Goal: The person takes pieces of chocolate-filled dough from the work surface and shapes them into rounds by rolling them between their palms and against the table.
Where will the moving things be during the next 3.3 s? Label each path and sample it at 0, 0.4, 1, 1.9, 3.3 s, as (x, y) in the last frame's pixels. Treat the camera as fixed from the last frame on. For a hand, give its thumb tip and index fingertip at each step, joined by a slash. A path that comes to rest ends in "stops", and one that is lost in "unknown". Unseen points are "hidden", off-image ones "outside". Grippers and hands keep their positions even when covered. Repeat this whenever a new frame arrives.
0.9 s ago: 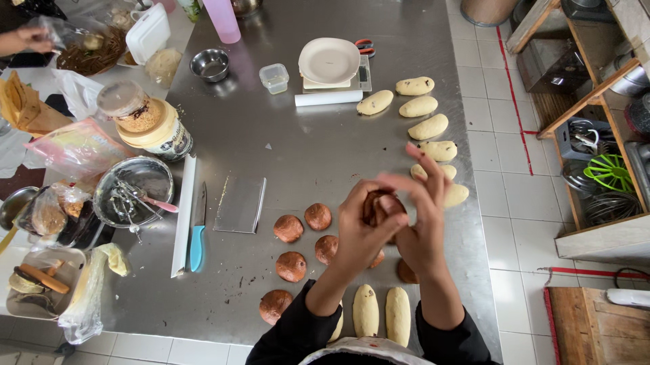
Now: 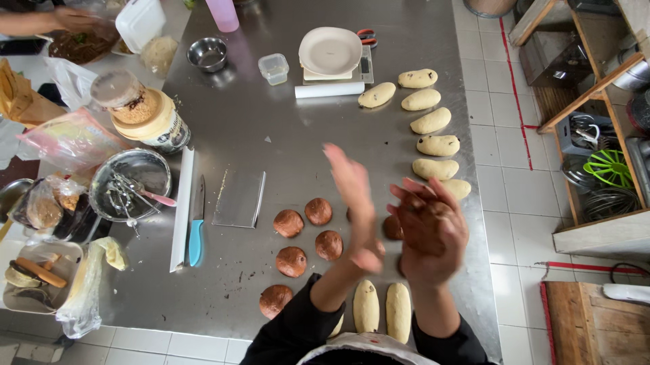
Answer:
brown chocolate dough ball: (425, 228) (414, 229) (405, 232) (401, 237) (444, 234)
left hand: (352, 267)/(330, 158) (376, 211)/(430, 187) (380, 208)/(411, 180) (339, 208)/(346, 137) (290, 203)/(291, 185)
right hand: (450, 222)/(432, 176) (464, 223)/(468, 162) (489, 233)/(474, 172) (423, 230)/(416, 190) (445, 237)/(452, 222)

